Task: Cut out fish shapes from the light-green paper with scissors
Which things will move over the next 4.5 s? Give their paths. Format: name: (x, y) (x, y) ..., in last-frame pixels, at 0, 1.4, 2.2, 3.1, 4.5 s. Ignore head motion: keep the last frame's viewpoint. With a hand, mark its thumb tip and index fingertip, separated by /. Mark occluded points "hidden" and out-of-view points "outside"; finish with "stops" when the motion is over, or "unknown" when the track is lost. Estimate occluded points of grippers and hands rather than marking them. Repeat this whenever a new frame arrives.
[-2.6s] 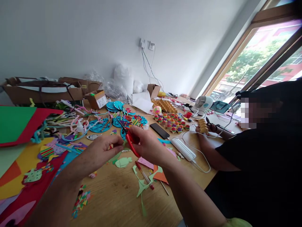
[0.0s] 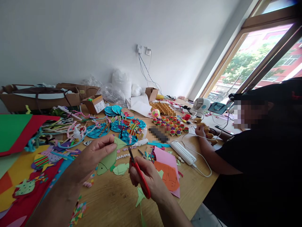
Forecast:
red-handled scissors: (136, 168) (132, 173) (135, 173) stops
light-green paper fish with drawn outline: (109, 160) (118, 165) (122, 167) (122, 168) (119, 171)
left hand: (117, 144)/(114, 149) (127, 149)/(122, 156) (130, 149)/(123, 158) (128, 149)/(121, 158) (128, 152)/(120, 161)
right hand: (126, 166)/(133, 176) (122, 167)/(129, 181) (128, 167)/(128, 180) (129, 168)/(129, 181) (126, 171)/(132, 185)

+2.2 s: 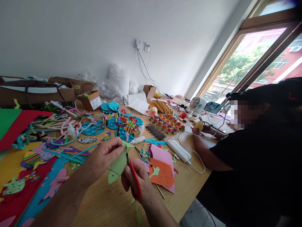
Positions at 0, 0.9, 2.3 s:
right hand: (125, 165)/(124, 178) (126, 166)/(125, 179) (122, 168)/(129, 183)

